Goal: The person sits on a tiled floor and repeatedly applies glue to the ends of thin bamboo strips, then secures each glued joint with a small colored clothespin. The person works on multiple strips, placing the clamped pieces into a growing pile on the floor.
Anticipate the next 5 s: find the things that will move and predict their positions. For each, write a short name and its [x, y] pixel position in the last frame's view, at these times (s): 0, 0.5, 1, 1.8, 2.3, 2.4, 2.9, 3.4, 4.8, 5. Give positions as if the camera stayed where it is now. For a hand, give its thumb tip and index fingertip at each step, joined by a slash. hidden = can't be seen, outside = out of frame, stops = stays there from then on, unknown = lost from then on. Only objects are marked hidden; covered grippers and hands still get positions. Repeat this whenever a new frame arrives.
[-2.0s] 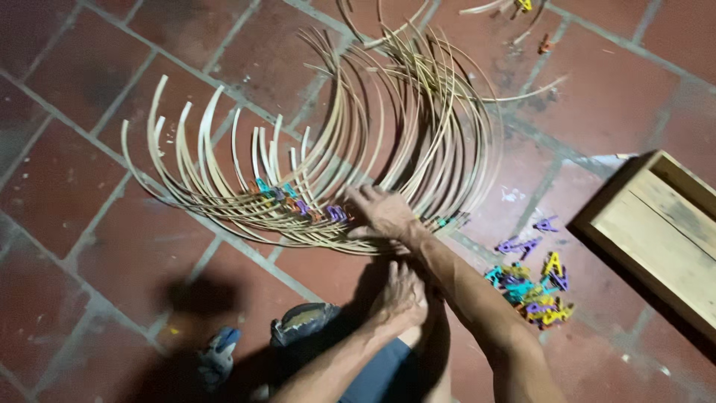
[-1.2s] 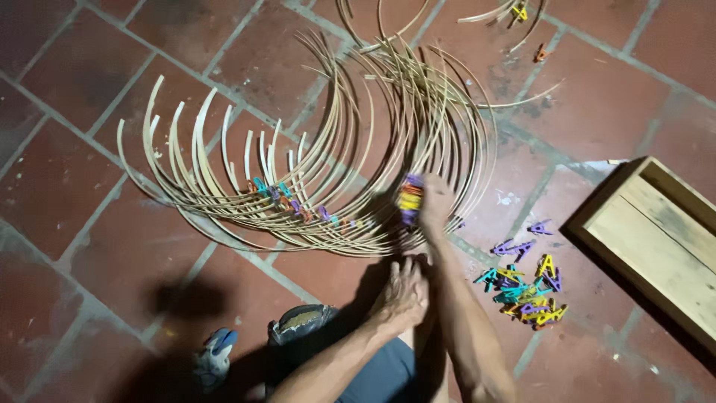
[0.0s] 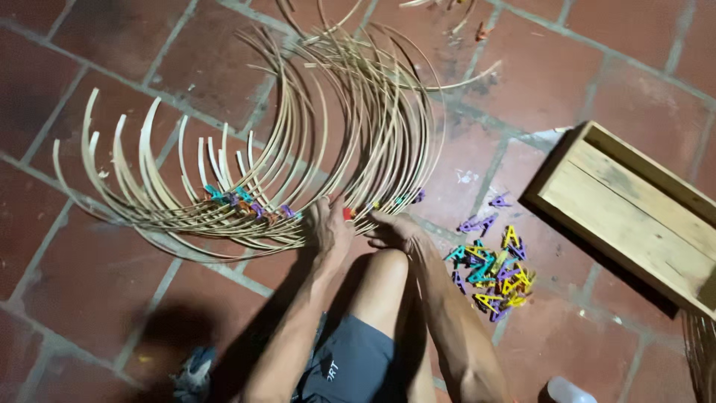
bundle of curved glued bamboo strips: [364, 215] [346, 218] [352, 221] [376, 224] [441, 244] [460, 246] [468, 352] [463, 375] [454, 369] [444, 364]
left hand: [345, 216]/[342, 195] [324, 220]/[324, 196] [338, 225]/[339, 203] [343, 202]/[353, 191] [344, 175]/[349, 172] [344, 178]/[348, 174] [459, 380]/[458, 375] outside [472, 401]/[461, 397] [467, 401]/[456, 400]
right hand: [372, 213]/[367, 216] [355, 212]/[347, 207] [351, 220]/[341, 217] [366, 214]/[380, 209] [439, 218]/[438, 216] [456, 229]/[461, 223] [485, 316]/[482, 311] [505, 326]/[474, 305] [501, 303]/[477, 290] [476, 297]/[487, 291]

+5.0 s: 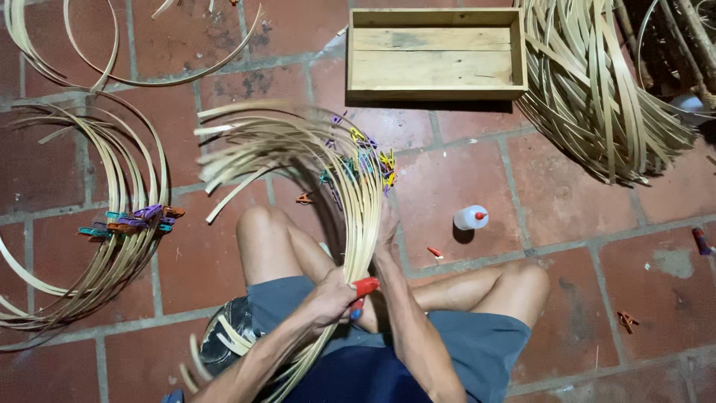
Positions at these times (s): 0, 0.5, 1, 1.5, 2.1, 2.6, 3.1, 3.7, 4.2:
bundle of curved glued bamboo strips: [354, 269] [356, 279] [359, 279] [314, 254] outside outside outside hidden hidden
left hand: [373, 281]/[370, 287] [371, 308]/[373, 303] [375, 303]/[380, 286] [341, 265]/[338, 278] outside [462, 246]/[470, 241] [422, 246]/[425, 243] [333, 193]/[329, 190] [378, 180]/[369, 158]
right hand: [363, 206]/[371, 198] [412, 187]/[383, 179] [390, 182]/[374, 188] [381, 206]/[386, 202] outside outside outside [457, 289]/[457, 281] [423, 166]/[429, 154]

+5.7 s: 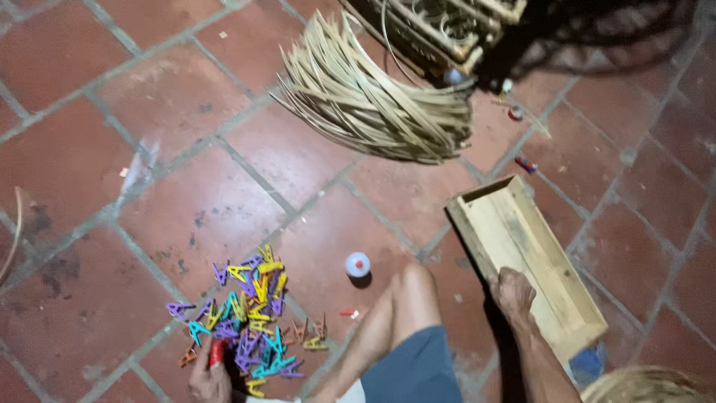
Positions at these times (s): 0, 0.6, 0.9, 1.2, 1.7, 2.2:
shallow wooden box: [526, 266] [570, 251] [565, 227] stops
pile of colored clothespins: [248, 319] [248, 319] [248, 319] [248, 319] [292, 313] [282, 348]
small bunch of flat bamboo strips: hidden hidden hidden hidden [397, 72] [404, 40]
left hand: [218, 347]/[209, 331] [247, 350]/[241, 339] [249, 350]/[244, 344] [217, 335]/[186, 335] [319, 298]/[299, 272] [331, 315]/[327, 294]
right hand: [493, 277]/[502, 279] [519, 234]/[534, 235] [446, 133]/[452, 124] [427, 119]/[432, 114] [430, 107]/[427, 103] [448, 93]/[442, 83]

